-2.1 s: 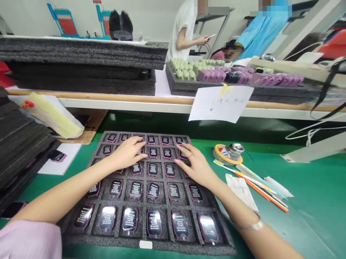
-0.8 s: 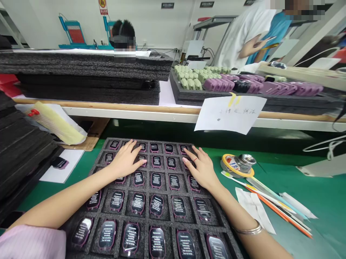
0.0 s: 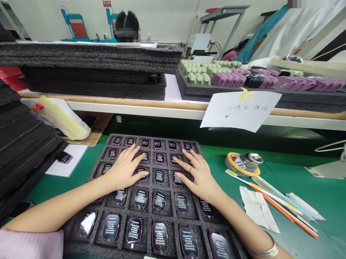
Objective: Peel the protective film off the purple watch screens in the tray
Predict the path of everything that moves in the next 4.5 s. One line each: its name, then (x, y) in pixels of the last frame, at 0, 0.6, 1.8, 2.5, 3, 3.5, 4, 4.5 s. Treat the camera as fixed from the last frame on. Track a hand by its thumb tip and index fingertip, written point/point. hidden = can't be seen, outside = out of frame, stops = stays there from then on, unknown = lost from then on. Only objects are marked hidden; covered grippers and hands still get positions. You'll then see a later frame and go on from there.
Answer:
left hand: (147, 172)/(144, 155) (146, 175)/(144, 155) (148, 177)/(145, 156) (156, 179)/(152, 157) (163, 179)/(159, 156) (160, 184)/(157, 160) (168, 201)/(168, 174) (175, 205)/(174, 177)
right hand: (176, 173)/(173, 159) (190, 166)/(191, 150) (188, 160)/(191, 148) (189, 158)/(191, 145) (205, 171)/(194, 160) (208, 172)/(197, 160) (202, 175)/(196, 161) (212, 196)/(204, 179)

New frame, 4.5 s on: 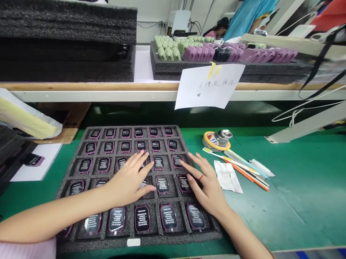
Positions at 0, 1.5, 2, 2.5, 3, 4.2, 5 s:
left hand: (156, 189)/(154, 163) (127, 196)/(131, 171) (125, 194)/(126, 170) (125, 192)/(123, 167) (116, 205)/(121, 181) (118, 213)/(121, 187) (126, 211)/(126, 184)
right hand: (189, 174)/(181, 160) (169, 178)/(166, 163) (160, 184)/(156, 165) (149, 187)/(145, 165) (149, 217)/(142, 181) (163, 208)/(160, 181) (169, 205)/(167, 181)

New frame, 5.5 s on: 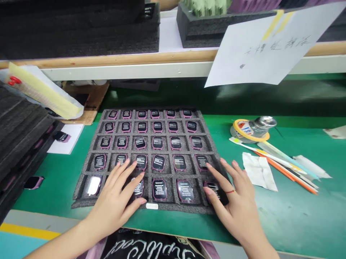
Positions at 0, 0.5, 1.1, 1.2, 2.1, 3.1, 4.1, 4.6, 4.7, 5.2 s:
orange pointed stick: (287, 168) (287, 168) (287, 168) (287, 168) (287, 168) (287, 168) (272, 158) (220, 125) (219, 122) (217, 110)
left hand: (140, 195)/(143, 174) (144, 201)/(153, 188) (148, 205)/(158, 192) (150, 206)/(160, 193) (131, 203)/(141, 193) (127, 208)/(135, 201) unknown
right hand: (206, 185)/(208, 164) (208, 185)/(212, 163) (197, 205)/(197, 188) (195, 212)/(191, 196) (222, 215)/(226, 205) (248, 179)/(248, 166) (269, 163)/(276, 159) (214, 126)/(215, 116) (201, 111)/(200, 110) (204, 101)/(201, 100)

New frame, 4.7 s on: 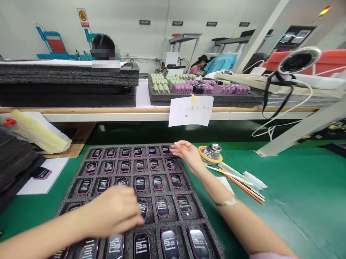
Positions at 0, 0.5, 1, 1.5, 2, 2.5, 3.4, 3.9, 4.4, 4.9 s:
orange pointed stick: (186, 151) (185, 142) (183, 140) (181, 140) (180, 139) (179, 140) (225, 166) (226, 173) (225, 177) (219, 177)
purple watch: (166, 150) (166, 150) (165, 148) (164, 147) (164, 148) (163, 148) (166, 166) (166, 169) stops
left hand: (143, 215)/(138, 220) (172, 156)/(171, 152) (168, 154)/(169, 149) (168, 155)/(168, 145) (169, 153)/(167, 145) (169, 153)/(167, 145) (178, 190)/(181, 153) (178, 192)/(183, 153) (177, 188)/(181, 152) (176, 189)/(181, 152)
right hand: (173, 143)/(173, 142) (175, 135)/(174, 134) (173, 137)/(172, 137) (170, 139)/(169, 139) (168, 140)/(169, 139) (168, 140)/(168, 139) (185, 162)/(178, 168) (186, 165)/(180, 171) (184, 165)/(178, 178) (183, 165)/(177, 171)

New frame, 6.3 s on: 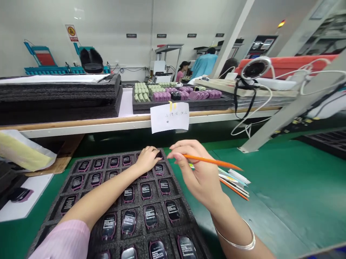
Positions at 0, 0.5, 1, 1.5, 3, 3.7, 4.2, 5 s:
orange pointed stick: (208, 160) (175, 185) (159, 178) (148, 180) (135, 187) (136, 188) (134, 186) (166, 186)
white craft knife: hidden hidden hidden (228, 177) (163, 193) (162, 193) (180, 185) (201, 204)
left hand: (163, 156)/(161, 152) (177, 179)/(173, 185) (165, 179)/(156, 193) (157, 178)/(165, 180) (154, 186)/(158, 184) (156, 190)/(158, 178) (153, 185)/(155, 184) (145, 168)/(146, 174)
right hand: (174, 153)/(168, 157) (177, 182)/(177, 181) (221, 179)/(223, 176) (224, 179)/(219, 182) (176, 201)/(167, 187) (176, 201)/(166, 186) (186, 192)/(183, 174) (157, 181)/(147, 186)

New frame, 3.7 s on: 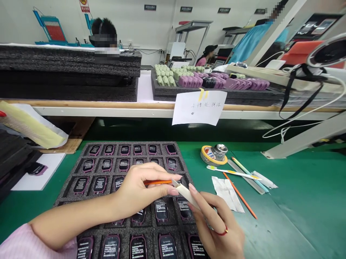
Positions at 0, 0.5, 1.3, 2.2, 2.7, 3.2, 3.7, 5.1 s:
orange pointed stick: (154, 183) (152, 181) (188, 185) (170, 143) (169, 143) (169, 143) (178, 149) (172, 154)
white craft knife: (187, 194) (207, 187) (236, 215) stops
left hand: (179, 190)/(181, 177) (174, 183)/(178, 183) (164, 163)/(161, 168) (155, 155)/(155, 151) (155, 156)/(154, 145) (155, 156)/(153, 145) (160, 173)/(160, 166) (157, 173)/(155, 157)
right hand: (196, 202)/(193, 188) (207, 193)/(212, 176) (180, 179)/(165, 181) (162, 141)/(161, 139) (160, 142)/(159, 141) (159, 143)/(158, 142) (169, 146)/(168, 148) (162, 154)/(162, 158)

